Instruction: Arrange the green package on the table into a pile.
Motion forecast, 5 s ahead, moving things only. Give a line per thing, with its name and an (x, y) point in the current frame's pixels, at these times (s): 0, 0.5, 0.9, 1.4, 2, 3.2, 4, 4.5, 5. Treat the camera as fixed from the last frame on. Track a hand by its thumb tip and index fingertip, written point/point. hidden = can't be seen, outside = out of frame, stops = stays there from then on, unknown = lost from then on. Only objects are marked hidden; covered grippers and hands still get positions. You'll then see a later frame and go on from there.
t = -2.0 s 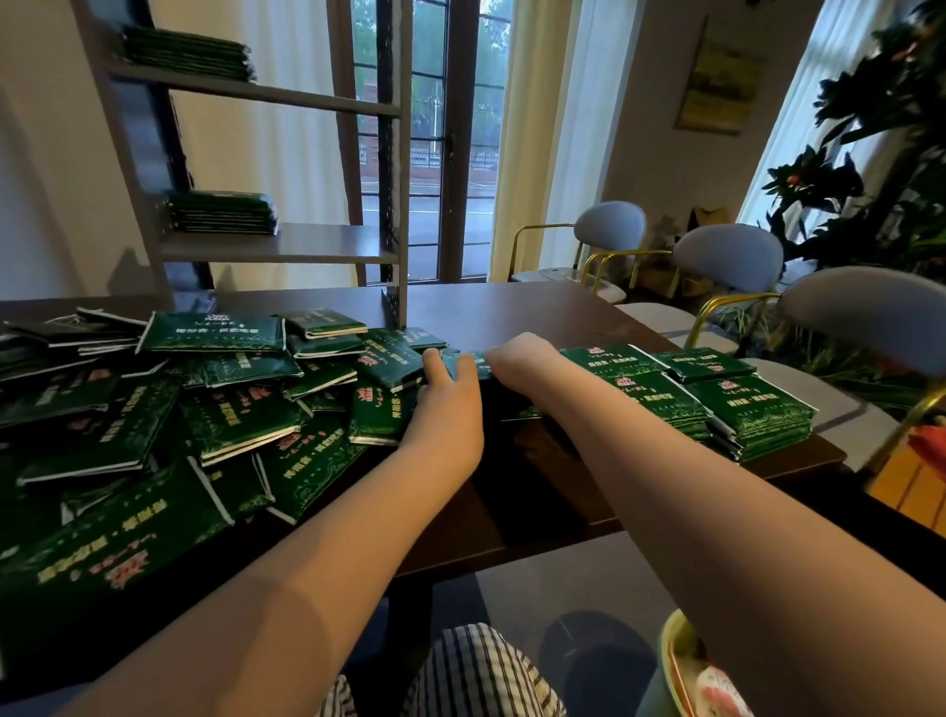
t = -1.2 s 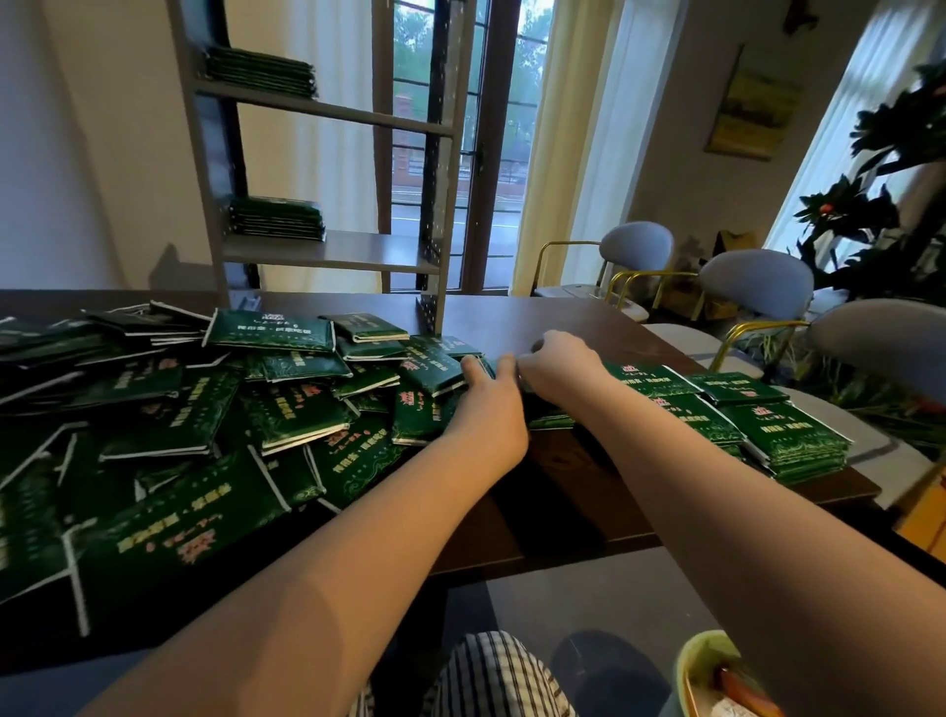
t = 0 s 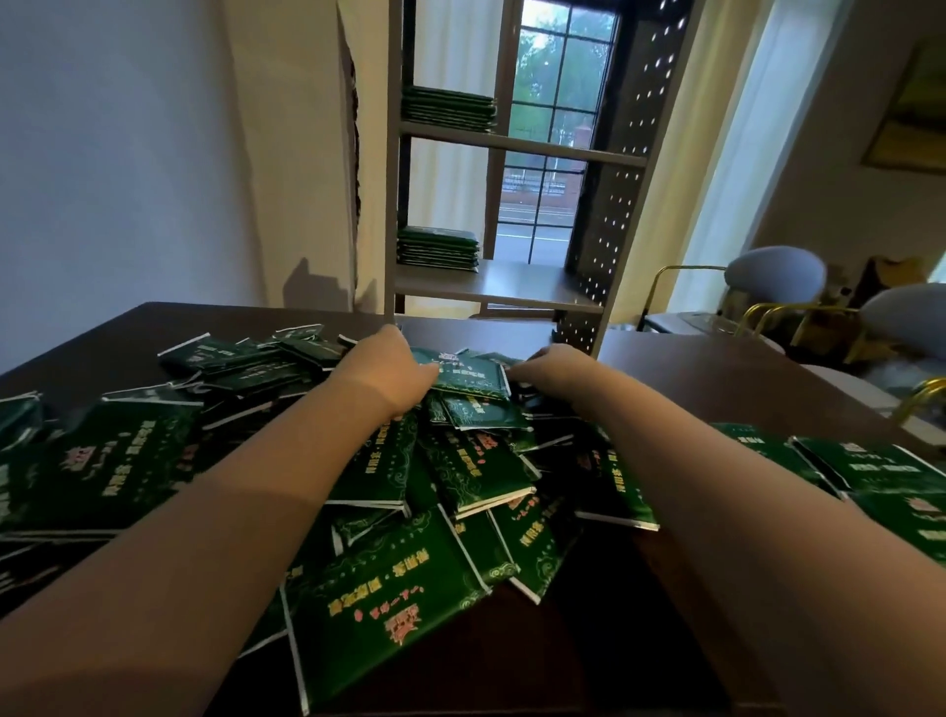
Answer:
stack of green packets: (461, 375) (466, 378) (464, 376) (490, 387) (528, 349) (721, 586) (700, 568) stops
left hand: (431, 359)/(396, 347) (455, 377)/(429, 362) (447, 375)/(404, 345) (466, 402)/(481, 376) (534, 356)/(524, 333) (718, 632)/(665, 472) (744, 623)/(724, 514) (734, 621)/(690, 479) (737, 627)/(669, 489)
right hand: (504, 372)/(528, 379) (514, 384)/(525, 362) (578, 339)/(593, 308) (511, 385)/(490, 342) (550, 345)/(543, 362) (824, 537)/(775, 504) (758, 507)/(743, 511) (764, 510)/(735, 520) (766, 516)/(744, 536)

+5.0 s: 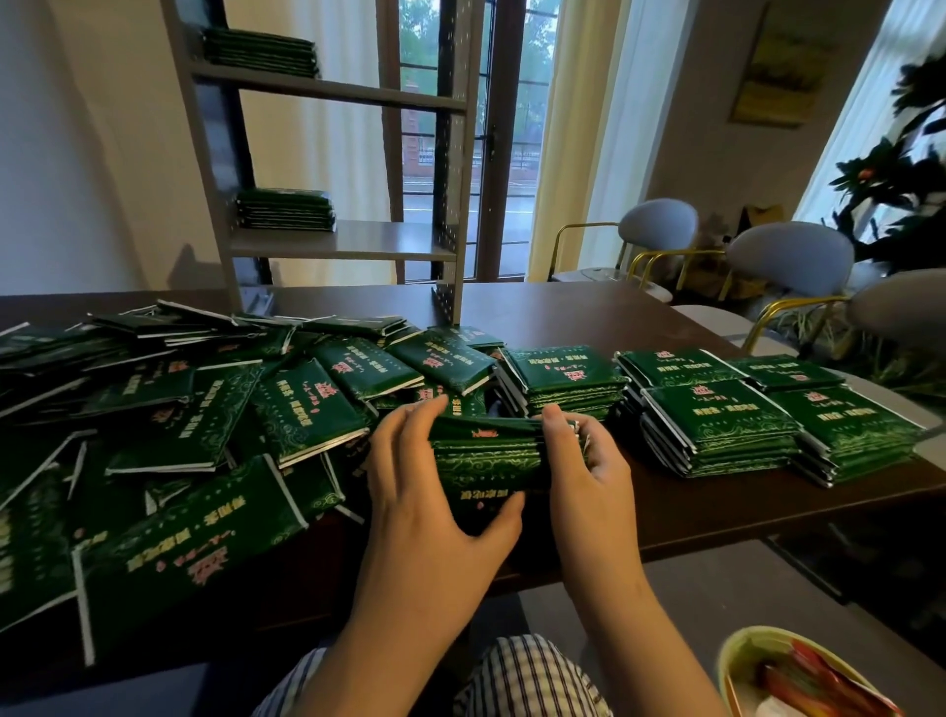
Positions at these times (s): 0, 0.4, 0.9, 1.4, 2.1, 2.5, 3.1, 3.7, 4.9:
stack of green packets: (492, 464) (501, 467) (501, 463) (504, 463) (548, 453) (558, 460) (592, 440) (606, 436) (610, 440)
left hand: (523, 505)/(458, 395) (529, 508)/(445, 376) (476, 495)/(436, 388) (472, 483)/(423, 400) (519, 444)/(484, 402) (543, 452)/(496, 402) (578, 462)/(535, 410) (542, 445)/(504, 392) (312, 421)/(281, 380)
right hand: (549, 408)/(532, 429) (555, 401)/(531, 408) (502, 493)/(518, 410) (512, 488)/(524, 417) (616, 454)/(632, 463) (625, 469)/(656, 439) (629, 482)/(664, 440) (567, 474)/(581, 448) (333, 368)/(365, 336)

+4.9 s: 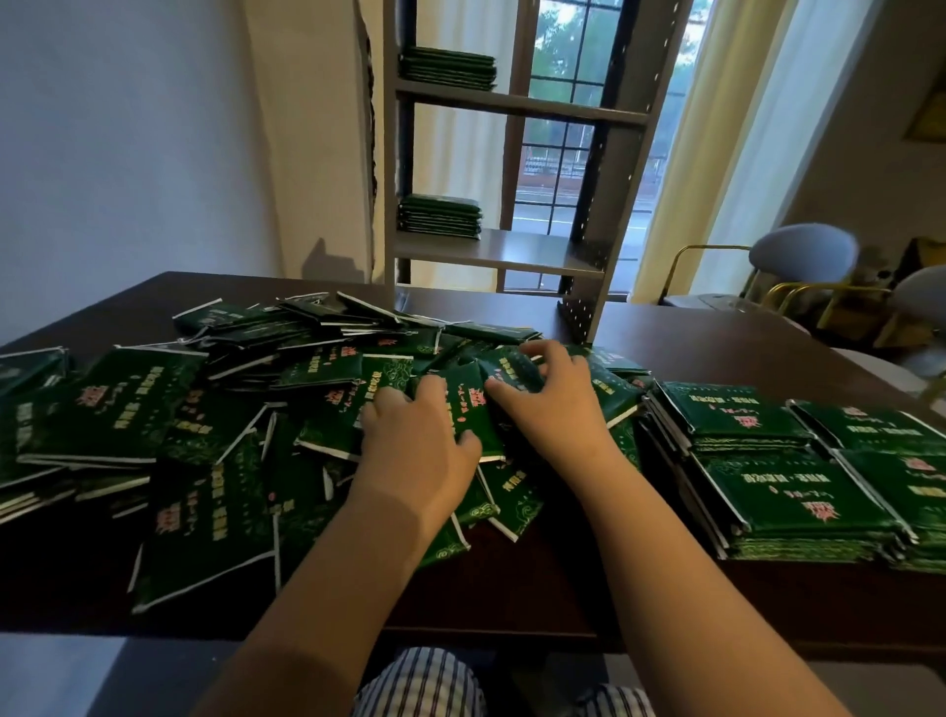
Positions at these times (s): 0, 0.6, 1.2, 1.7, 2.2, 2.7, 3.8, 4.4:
stack of green packets: (470, 408) (482, 385) (488, 381) (492, 380) (494, 390) (498, 391) (459, 357) (550, 455)
left hand: (471, 427)/(441, 382) (455, 376)/(451, 354) (479, 377)/(442, 327) (481, 376)/(459, 332) (493, 411)/(462, 367) (486, 400)/(451, 364) (478, 342)/(442, 322) (550, 440)/(534, 467)
right hand: (487, 377)/(517, 349) (505, 386)/(511, 355) (543, 374)/(570, 376) (537, 375)/(551, 368) (548, 372)/(549, 343) (532, 373)/(538, 351) (474, 357)/(483, 295) (551, 440)/(548, 435)

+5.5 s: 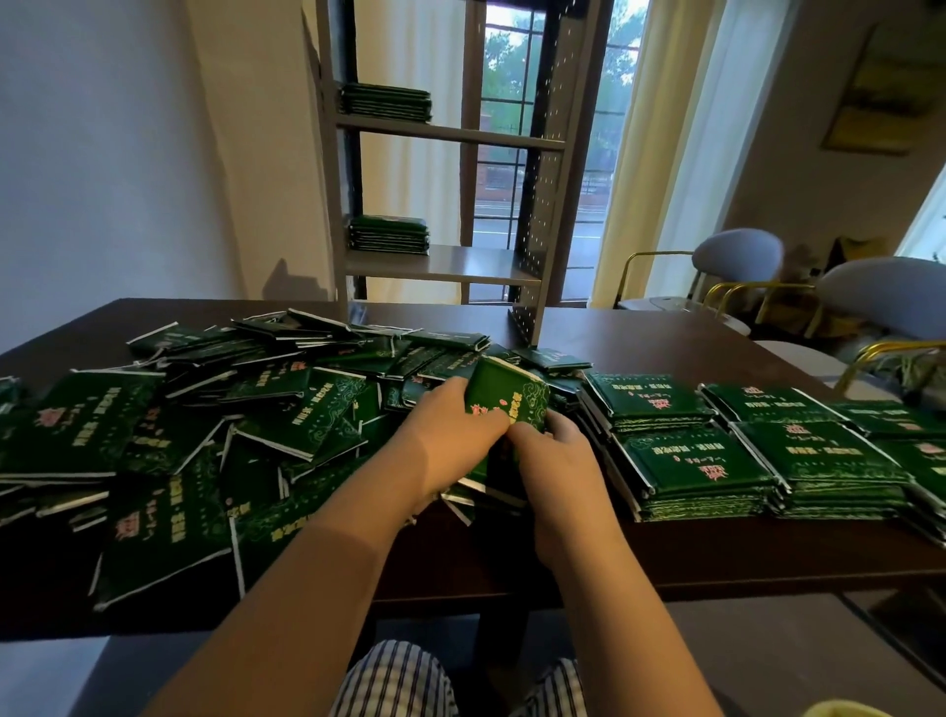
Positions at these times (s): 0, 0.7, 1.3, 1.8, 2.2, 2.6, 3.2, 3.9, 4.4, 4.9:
stack of green packets: (500, 421) (473, 375) (507, 456) (524, 463) (526, 467) (529, 467) (525, 458) (525, 445) (533, 441) (536, 449)
left hand: (503, 419)/(501, 410) (465, 391)/(435, 334) (484, 507)/(477, 388) (509, 502)/(482, 388) (501, 502)/(479, 393) (494, 491)/(454, 390) (492, 459)/(486, 418) (508, 444)/(487, 416) (512, 433)/(497, 412) (457, 351)/(463, 341)
right hand: (503, 433)/(492, 412) (474, 404)/(513, 361) (523, 504)/(552, 374) (535, 463)/(564, 402) (527, 507)/(549, 412) (568, 491)/(595, 398) (561, 469)/(572, 453) (543, 496)/(548, 446) (551, 497)/(554, 443) (478, 482)/(491, 435)

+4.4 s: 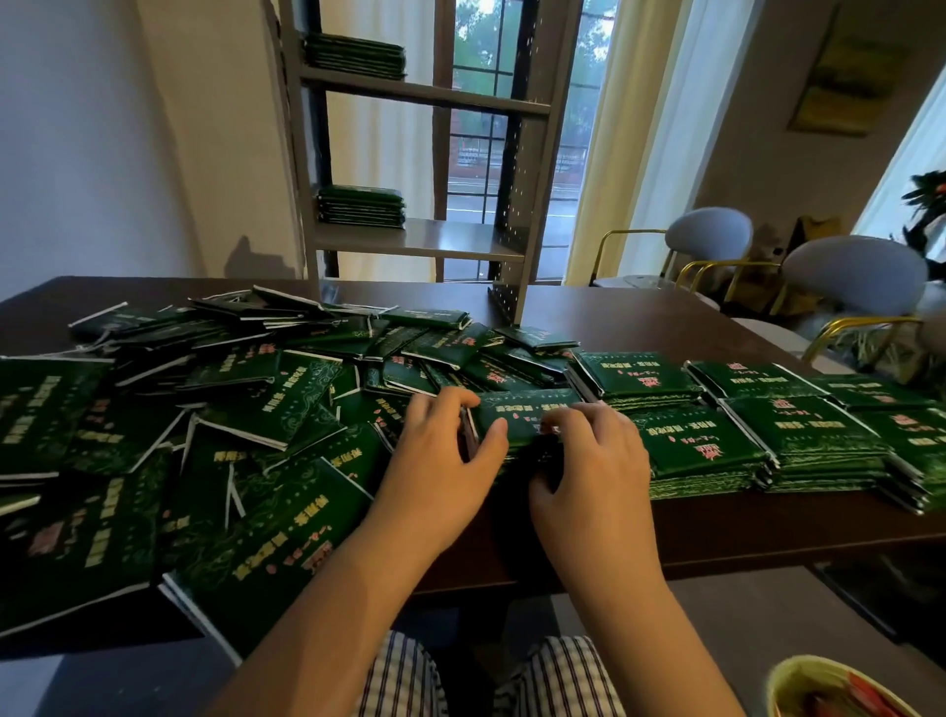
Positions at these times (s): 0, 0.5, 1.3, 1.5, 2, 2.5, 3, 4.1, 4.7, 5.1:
stack of green packets: (273, 554) (273, 554) (281, 493) (285, 479) (312, 478) (326, 470) (239, 364) (267, 382) (221, 397) (178, 374)
left hand: (503, 415)/(485, 394) (445, 329)/(450, 318) (283, 487)/(267, 452) (283, 482)/(263, 440) (287, 498)/(273, 438) (291, 489)/(267, 420) (211, 373)/(179, 345) (241, 386)/(216, 368) (200, 388)/(126, 330) (146, 373)/(18, 325)
right hand: (543, 480)/(545, 424) (470, 468)/(484, 419) (281, 492)/(340, 418) (282, 489)/(330, 402) (305, 492)/(357, 389) (355, 456)/(350, 411) (252, 326)/(308, 285) (270, 350)/(310, 320) (303, 333)/(282, 327) (259, 422)/(269, 383)

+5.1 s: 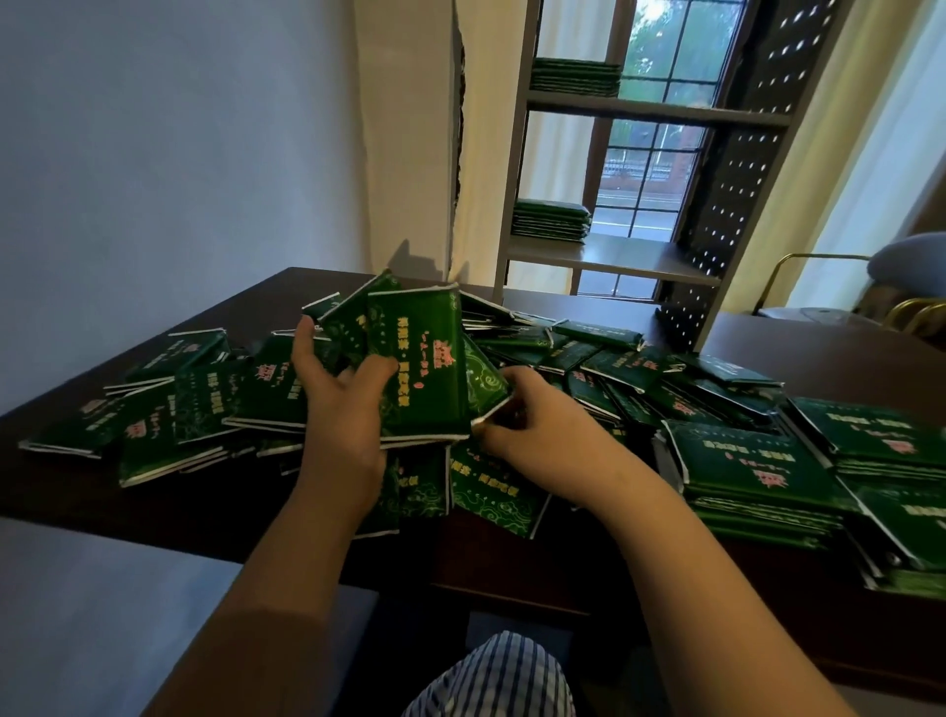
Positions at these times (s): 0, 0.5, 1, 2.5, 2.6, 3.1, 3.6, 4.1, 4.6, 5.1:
stack of green packets: (415, 364) (465, 373) (498, 405) (733, 479) (774, 525) (790, 574) (807, 577) (797, 549) (788, 536) (759, 527)
left hand: (392, 359)/(312, 309) (452, 374)/(434, 347) (477, 433)/(415, 315) (650, 475)/(679, 449) (699, 515)/(728, 524) (728, 543)/(668, 476) (731, 537)/(699, 485) (735, 524)/(695, 497) (723, 509)/(688, 493) (674, 487)/(639, 433)
right hand: (472, 417)/(479, 382) (455, 442)/(481, 357) (549, 465)/(540, 338) (803, 479)/(833, 438) (849, 520)/(871, 495) (869, 579)/(883, 586) (862, 602)/(907, 571) (841, 605)/(888, 568) (838, 591)/(868, 552) (763, 512)/(789, 462)

